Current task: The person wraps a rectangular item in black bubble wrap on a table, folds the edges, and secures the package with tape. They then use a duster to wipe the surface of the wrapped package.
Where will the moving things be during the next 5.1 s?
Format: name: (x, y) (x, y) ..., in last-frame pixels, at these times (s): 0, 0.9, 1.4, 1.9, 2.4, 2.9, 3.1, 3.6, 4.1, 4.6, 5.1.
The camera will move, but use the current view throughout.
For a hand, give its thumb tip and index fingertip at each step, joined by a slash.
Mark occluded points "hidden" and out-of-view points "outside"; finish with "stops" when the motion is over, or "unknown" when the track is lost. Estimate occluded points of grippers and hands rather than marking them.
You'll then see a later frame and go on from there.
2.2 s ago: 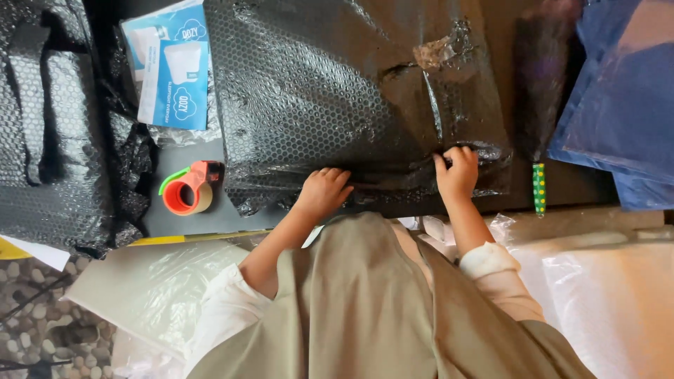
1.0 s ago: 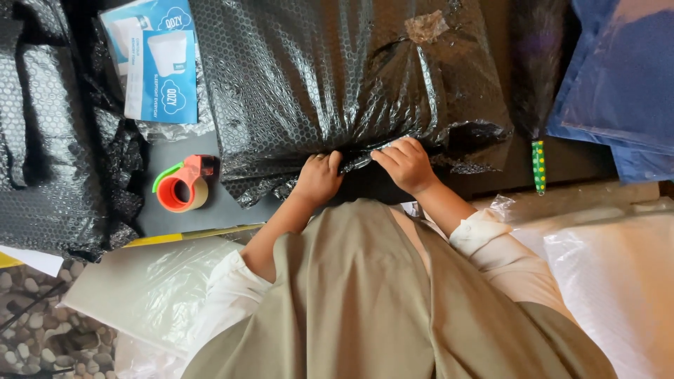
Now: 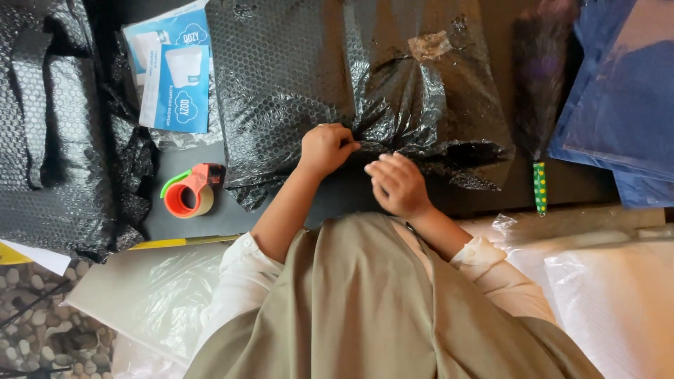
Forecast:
black bubble-wrapped package: (353, 84) (348, 85) (321, 89) (320, 100) (344, 96) (355, 86) (354, 78) (355, 76) (345, 74) (338, 83) (335, 84)
strip of clear tape: hidden hidden (240, 249) (246, 248) (316, 200) (365, 134) (363, 137) (359, 139) (356, 143) stops
left hand: (358, 146)/(348, 146) (172, 251)/(171, 247) (216, 242)/(225, 246) (229, 253)/(232, 256) (310, 195)/(305, 199) (354, 140)/(358, 125) (354, 142)/(358, 123) (355, 141)/(355, 129) (250, 201)/(219, 193) (234, 188)/(238, 184) (260, 183)/(261, 173)
right hand: (373, 177)/(365, 166) (370, 172)/(353, 137) (358, 172)/(350, 142) (353, 171)/(347, 143) (383, 169)/(365, 131) (374, 163)/(370, 127) (371, 163)/(365, 139) (365, 169)/(360, 132) (330, 178)/(318, 144) (280, 184)/(279, 189) (254, 176)/(267, 185)

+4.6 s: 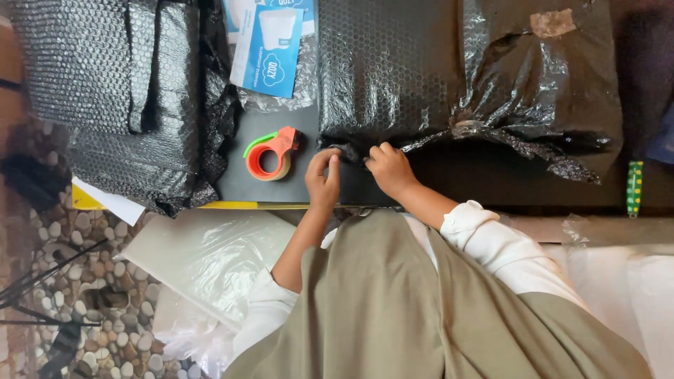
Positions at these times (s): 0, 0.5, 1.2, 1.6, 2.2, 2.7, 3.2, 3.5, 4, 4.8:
black bubble-wrapped package: (463, 55) (460, 56) (460, 45) (464, 43) (447, 63) (448, 67) (459, 59) (465, 40) (470, 41) (474, 47)
strip of clear tape: hidden hidden hidden hidden (326, 217) (340, 217) (350, 143) (359, 121) stops
left hand: (334, 155)/(338, 151) (348, 155)/(353, 145) (352, 132)/(345, 121) (350, 130)/(345, 121) (305, 215)/(303, 223) (328, 215)/(328, 216) (350, 151)/(343, 145) (355, 135)/(350, 117) (362, 124)/(359, 108) (357, 132)/(357, 110)
right hand: (371, 158)/(371, 163) (357, 145)/(366, 156) (366, 126)/(373, 116) (381, 150)/(360, 127) (389, 148)/(359, 126) (389, 144)/(357, 125) (396, 142)/(369, 105) (394, 145)/(368, 107) (390, 141)/(363, 124) (385, 150)/(369, 121)

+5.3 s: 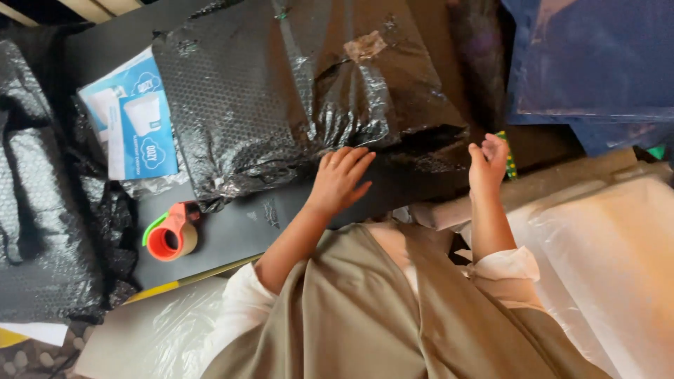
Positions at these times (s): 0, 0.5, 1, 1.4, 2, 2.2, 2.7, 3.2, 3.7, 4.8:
black bubble-wrapped package: (305, 86) (300, 82) (307, 84) (308, 82) (309, 81) (309, 82) (302, 87) (301, 89) (318, 107) (293, 102)
strip of clear tape: hidden hidden hidden hidden hidden hidden hidden hidden (271, 272) (283, 292)
left hand: (369, 183)/(373, 155) (389, 157)/(400, 141) (408, 156)/(414, 150) (413, 156)/(414, 158) (421, 136)/(419, 123) (419, 127)/(417, 122) (415, 125)/(412, 120) (268, 196)/(268, 193) (244, 275)/(252, 276) (269, 281)/(269, 287)
right hand: (473, 145)/(488, 136) (443, 153)/(440, 138) (444, 144)/(443, 130) (429, 179)/(424, 132) (425, 133)/(429, 129) (428, 126)/(433, 123) (415, 124)/(438, 111) (415, 108)/(442, 80) (417, 117)/(434, 101) (404, 138)/(423, 119)

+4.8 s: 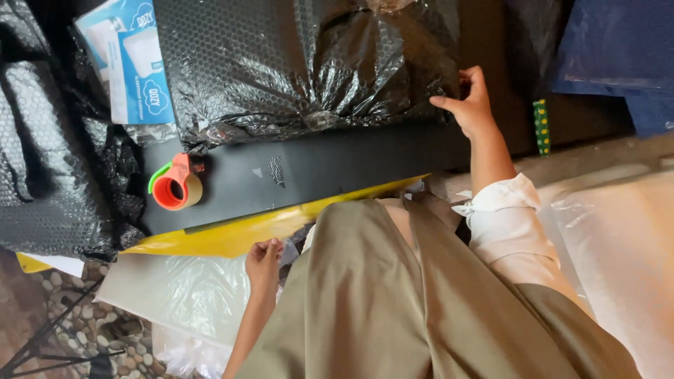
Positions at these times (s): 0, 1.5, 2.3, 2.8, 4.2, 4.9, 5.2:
black bubble-wrapped package: (311, 47) (321, 23) (312, 21) (317, 34) (307, 30) stops
feather duster with green handle: (535, 42) (535, 42) (553, 1) (241, 20) (276, 85) outside (260, 111)
strip of clear tape: (288, 251) (419, 103) (424, 100) hidden hidden hidden hidden
left hand: (274, 239)/(274, 245) (429, 105)/(421, 106) (189, 94)/(157, 87) (200, 117)/(179, 114) (198, 120)/(193, 126) (190, 115)/(202, 133) (189, 121)/(191, 143)
right hand: (433, 100)/(457, 78) (429, 93)/(463, 72) (519, 89)/(520, 78) (330, 49)/(320, 38) (389, 93)/(386, 78) (409, 60)/(410, 39) (399, 114)/(395, 98)

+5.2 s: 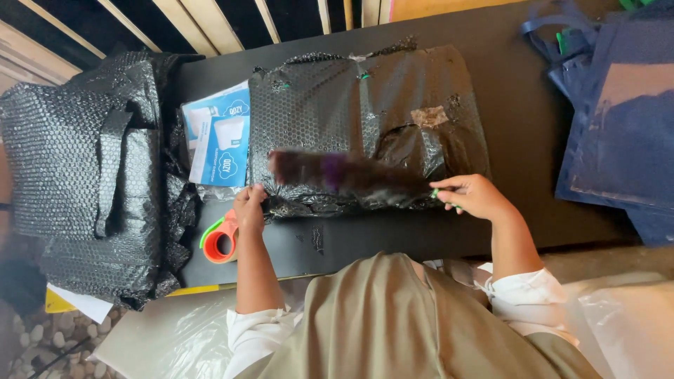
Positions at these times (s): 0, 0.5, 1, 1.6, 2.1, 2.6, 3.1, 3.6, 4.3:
black bubble-wrapped package: (363, 132) (364, 130) (361, 133) (360, 130) (361, 130) (362, 131) (364, 131) (410, 196) (367, 146)
feather duster with green handle: (363, 177) (355, 151) (443, 114) (511, 94) (520, 108) (502, 117) (561, 118) stops
left hand: (259, 185)/(256, 203) (266, 186)/(261, 200) (253, 182)/(260, 197) (260, 181)/(257, 197) (256, 182)/(258, 196) (250, 184)/(260, 185) (256, 181)/(248, 183) (190, 251)/(145, 242) (262, 186)/(257, 195)
right hand: (441, 196)/(437, 184) (437, 182)/(426, 176) (505, 174)/(501, 166) (524, 182)/(526, 173) (529, 190)/(528, 180) (521, 195)/(523, 186) (495, 178)/(491, 176) (649, 198)/(639, 141) (477, 161)/(490, 161)

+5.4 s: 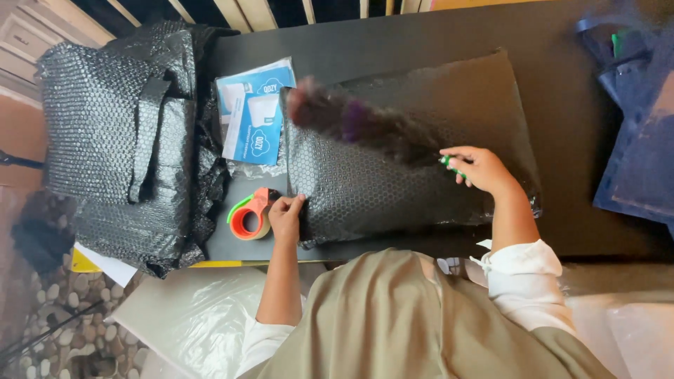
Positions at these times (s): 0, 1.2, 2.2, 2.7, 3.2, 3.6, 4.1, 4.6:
feather duster with green handle: (379, 128) (339, 111) (457, 125) (469, 147) (491, 200) (550, 126) (584, 106) (606, 106)
left hand: (302, 196)/(297, 204) (335, 210)/(301, 189) (349, 189)/(324, 169) stops
right hand: (453, 163)/(446, 152) (419, 170)/(422, 158) (518, 174)/(514, 167) (525, 179)/(520, 171) (553, 216)/(544, 214) (597, 203)/(596, 195) (601, 184)/(602, 179) (588, 166)/(592, 161)

